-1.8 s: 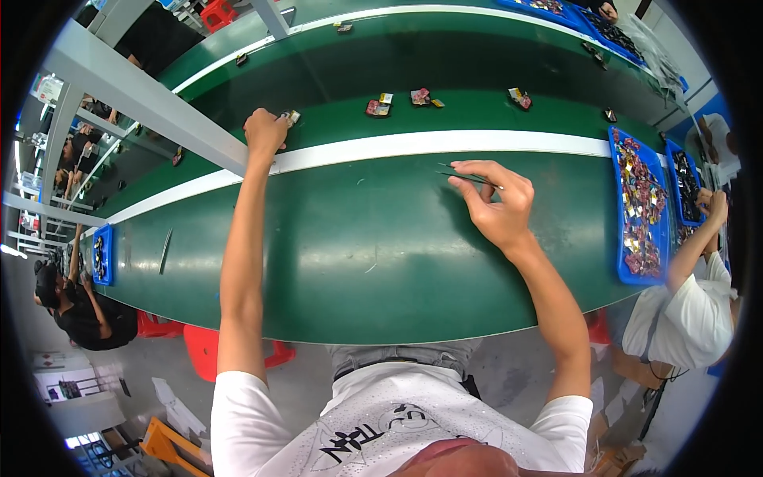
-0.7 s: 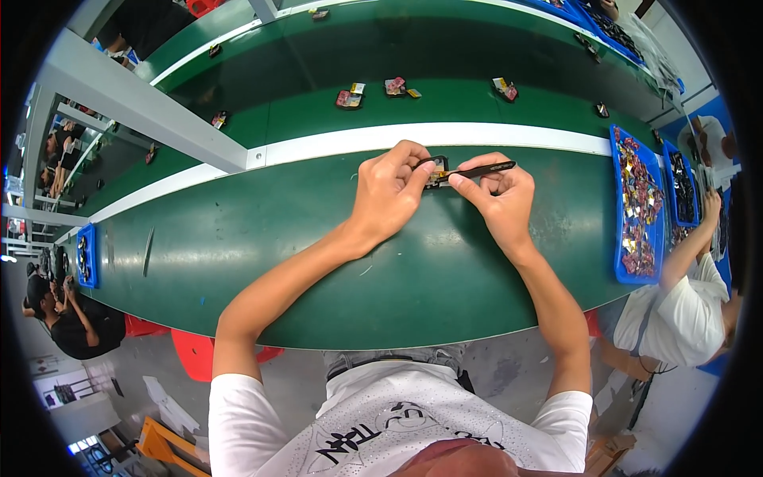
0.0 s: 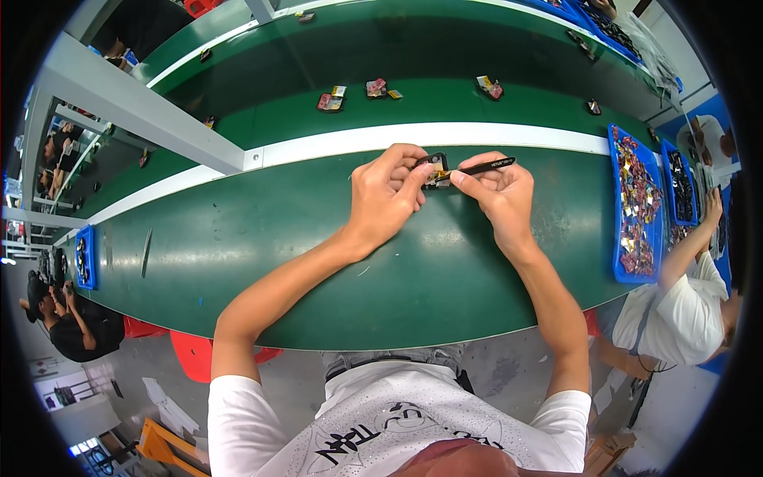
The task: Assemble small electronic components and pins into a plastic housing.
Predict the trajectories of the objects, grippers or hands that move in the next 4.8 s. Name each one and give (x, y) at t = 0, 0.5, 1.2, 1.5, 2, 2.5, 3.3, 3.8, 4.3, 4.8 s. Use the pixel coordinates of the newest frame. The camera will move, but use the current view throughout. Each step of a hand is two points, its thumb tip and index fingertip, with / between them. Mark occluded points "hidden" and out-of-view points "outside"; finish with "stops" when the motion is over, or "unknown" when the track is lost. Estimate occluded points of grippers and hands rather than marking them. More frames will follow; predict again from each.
black tweezers: (482, 167) (487, 170) (479, 181) (477, 179) (467, 194) (459, 201) (464, 167) (460, 168) (477, 151) (469, 174)
small black housing with circuit board: (435, 171) (438, 172) (430, 172) (422, 170) (416, 173) (414, 175) (334, 87) stops
small black housing with circuit board: (378, 88) (378, 88) (378, 88) (378, 88) (378, 88) (378, 88) (309, 103) (288, 109) (395, 155) (400, 162)
left hand: (428, 166)/(424, 159) (428, 161)/(434, 156) (425, 164)/(434, 158) (419, 163)/(425, 158) (417, 165)/(425, 159) (417, 170)/(424, 163) (324, 59)/(313, 53) (285, 100)/(281, 92) (395, 145)/(397, 142) (407, 158)/(406, 153)
right hand: (458, 173)/(464, 165) (457, 179)/(467, 171) (451, 185)/(458, 179) (447, 184)/(455, 176) (443, 194)/(446, 189) (442, 195)/(439, 196) (447, 165)/(453, 157) (443, 166)/(448, 158) (456, 155)/(464, 150) (444, 175)/(451, 168)

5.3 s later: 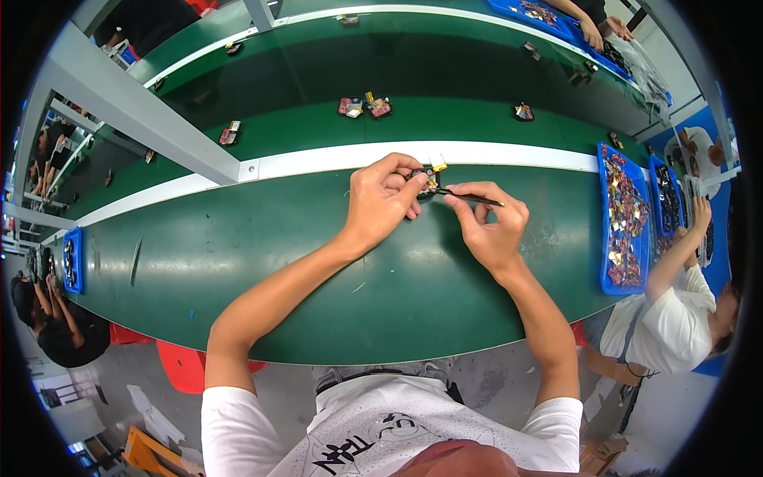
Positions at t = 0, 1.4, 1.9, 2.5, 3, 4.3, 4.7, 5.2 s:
black tweezers: (472, 198) (473, 191) (477, 184) (477, 193) (475, 194) (458, 210) (486, 171) (463, 183)
small black housing with circuit board: (428, 181) (424, 174) (428, 178) (429, 183) (426, 185) (420, 190) (408, 97) (366, 100)
small black housing with circuit board: (379, 106) (379, 106) (379, 106) (379, 106) (379, 106) (379, 106) (379, 106) (263, 123)
left hand: (424, 176)/(421, 170) (417, 170)/(417, 163) (422, 175)/(421, 165) (418, 172)/(425, 166) (418, 175)/(423, 168) (422, 189)/(422, 175) (403, 99)/(398, 94) (265, 121)/(257, 138)
right hand: (451, 195)/(458, 189) (451, 193)/(459, 188) (454, 186)/(461, 179) (452, 193)/(457, 190) (448, 195)/(455, 191) (437, 206)/(444, 204) (466, 172)/(475, 165) (449, 184)/(457, 176)

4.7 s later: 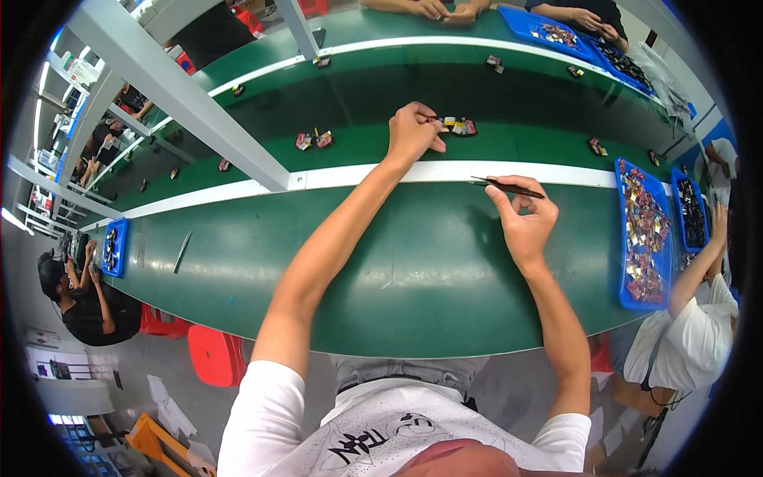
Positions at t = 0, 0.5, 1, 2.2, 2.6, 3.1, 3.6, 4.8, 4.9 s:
black tweezers: (509, 187) (490, 198) (483, 204) (517, 199) (511, 210) (518, 205) (515, 204) (511, 210) (510, 210)
small black housing with circuit board: (442, 124) (407, 126) stops
small black housing with circuit board: (324, 140) (323, 142) (313, 135) (464, 195) (466, 194) (474, 194) (469, 193) (455, 195) (454, 195)
left hand: (439, 126)/(435, 121) (319, 141)/(311, 156) (314, 132)/(304, 144) (456, 201)/(462, 191) (464, 200)/(469, 190) (470, 203)/(474, 192) (471, 203)/(477, 188) (463, 199)/(472, 194) (462, 199)/(473, 194)
right hand: (492, 188)/(500, 181) (477, 199)/(484, 191) (469, 206)/(475, 199) (494, 202)/(501, 196) (492, 214)/(499, 210) (497, 210)/(503, 204) (496, 208)/(501, 203) (487, 214)/(493, 208) (486, 214)/(492, 208)

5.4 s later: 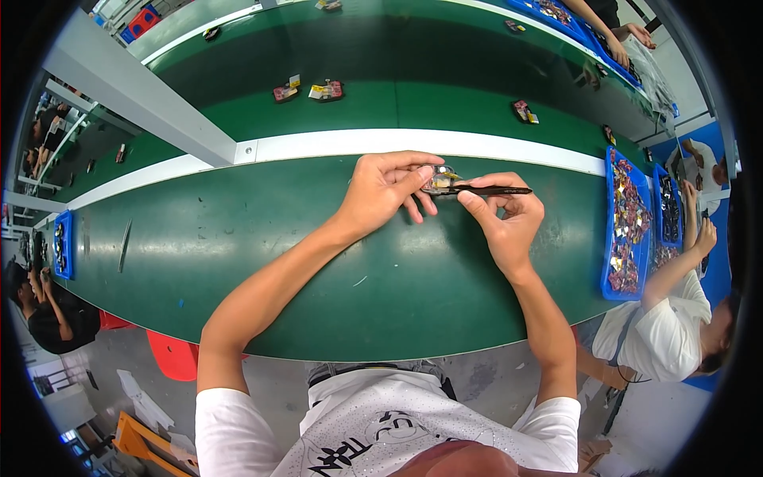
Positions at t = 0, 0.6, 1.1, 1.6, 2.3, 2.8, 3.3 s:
black tweezers: (490, 191) (483, 202) (473, 210) (470, 197) (484, 175) (480, 176) (477, 177)
small black housing with circuit board: (440, 180) (436, 180) (437, 184) (444, 187) (429, 82) stops
small black housing with circuit board: (327, 91) (327, 91) (327, 91) (327, 91) (327, 91) (289, 73) (280, 64)
left hand: (430, 171)/(442, 165) (431, 171)/(443, 164) (431, 185)/(438, 169) (436, 170)/(440, 161) (296, 91)/(279, 109) (273, 77)/(253, 92) (274, 71)/(253, 80)
right hand: (463, 194)/(471, 187) (455, 199)/(464, 195) (450, 203)/(456, 203) (454, 192)/(460, 190) (470, 172)/(478, 163) (464, 177)/(474, 169) (463, 176)/(473, 169)

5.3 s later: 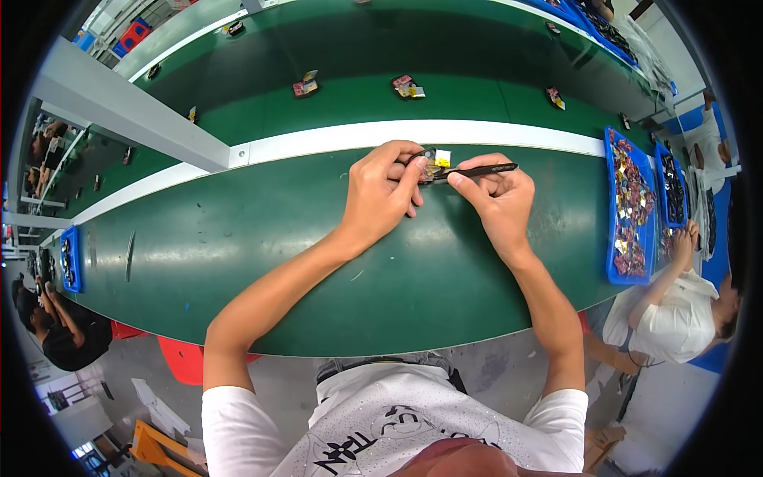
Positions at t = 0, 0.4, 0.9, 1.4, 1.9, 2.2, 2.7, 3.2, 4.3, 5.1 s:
black tweezers: (480, 171) (485, 171) (483, 176) (480, 183) (476, 186) (476, 192) (477, 193) (474, 195) (489, 166) (481, 161)
small black housing with circuit board: (432, 167) (434, 175) (431, 181) (429, 181) (427, 178) (427, 177) (427, 176) (428, 178) (421, 86) (421, 86)
small black housing with circuit board: (408, 87) (408, 87) (408, 87) (408, 87) (408, 87) (408, 87) (408, 87) (408, 87) (408, 87) (348, 103)
left hand: (423, 161)/(424, 155) (424, 163)/(430, 161) (423, 165)/(432, 170) (422, 165)/(432, 167) (418, 162)/(427, 164) unknown

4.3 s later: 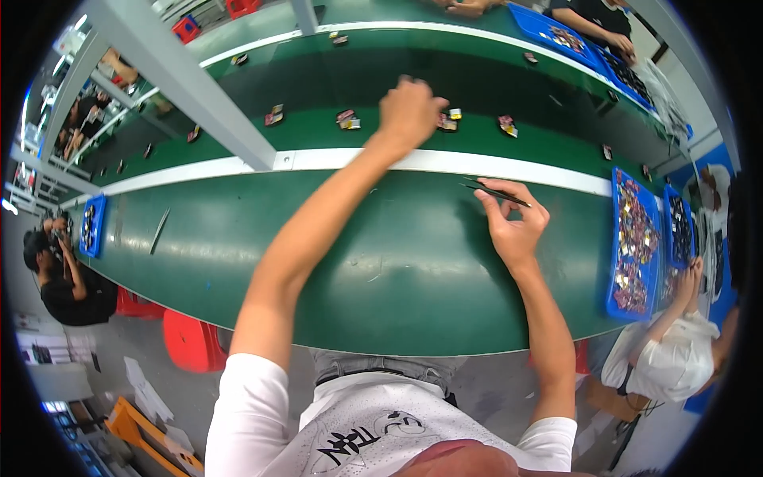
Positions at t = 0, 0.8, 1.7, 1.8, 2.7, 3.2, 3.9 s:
small black housing with circuit board: (348, 120) (385, 129) (462, 182) (464, 184) (467, 191) (465, 188) hidden
left hand: (443, 102)/(421, 99) (373, 116)/(365, 120) (447, 181)/(447, 177) (448, 182)/(448, 177) (455, 185)/(456, 185) (456, 183)/(458, 180) unknown
right hand: (482, 191)/(488, 183) (472, 192)/(479, 184) (473, 197)/(481, 193) (474, 198)/(480, 193) (478, 200)/(485, 194) (476, 203)/(481, 201) (475, 205)/(480, 199)

